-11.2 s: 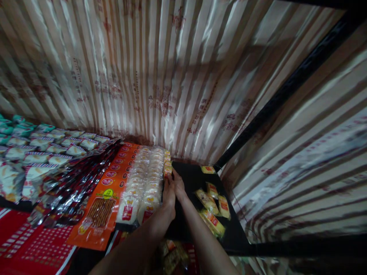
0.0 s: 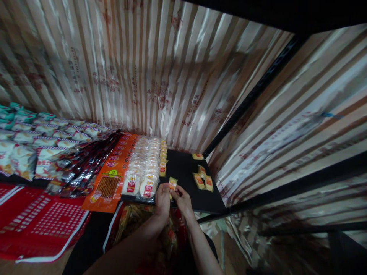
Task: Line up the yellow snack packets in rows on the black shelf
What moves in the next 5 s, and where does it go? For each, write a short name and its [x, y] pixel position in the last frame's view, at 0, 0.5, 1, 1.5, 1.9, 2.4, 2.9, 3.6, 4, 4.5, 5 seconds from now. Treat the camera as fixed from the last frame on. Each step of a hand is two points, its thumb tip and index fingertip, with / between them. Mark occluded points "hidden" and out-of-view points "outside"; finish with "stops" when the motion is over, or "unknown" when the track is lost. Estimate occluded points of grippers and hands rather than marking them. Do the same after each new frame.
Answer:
yellow snack packet: [173, 184] [166, 172] [164, 174] stops
left hand: [167, 186]/[170, 185] [167, 186]/[167, 178] [169, 184]/[168, 176] [169, 186]/[166, 178] [167, 182]/[167, 176] [166, 182]/[166, 177] [165, 181]/[166, 177] [165, 182]/[166, 179] [165, 183]/[166, 179] [167, 190]/[170, 187] [139, 247]/[146, 244]
right hand: [171, 189]/[171, 187] [167, 176]/[166, 172] [165, 176]/[166, 170] [174, 168]/[171, 166] [174, 168]/[172, 163] [174, 167]/[171, 162] [171, 163]/[167, 158] [172, 153]/[165, 149] [172, 149]/[164, 146] [186, 170]/[180, 165] [159, 228]/[158, 224]

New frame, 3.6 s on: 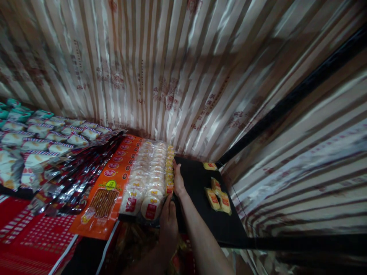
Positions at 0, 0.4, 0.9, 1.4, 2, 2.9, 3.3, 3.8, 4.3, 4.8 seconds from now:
yellow snack packet: hidden hidden hidden hidden [140, 265] outside outside [179, 222] [171, 197] [169, 198]
left hand: [172, 202]/[173, 195] [172, 203]/[172, 195] [174, 214]/[177, 208] outside outside/[137, 274] outside/[147, 273] outside [164, 254]/[168, 236] [173, 221]/[172, 206] [174, 220]/[170, 203]
right hand: [181, 164]/[172, 158] [181, 158]/[171, 154] [199, 188]/[189, 178] [162, 264]/[161, 256] outside/[147, 251] [168, 270]/[160, 266] outside [180, 226]/[177, 218] [175, 201]/[173, 193] [172, 198]/[171, 189]

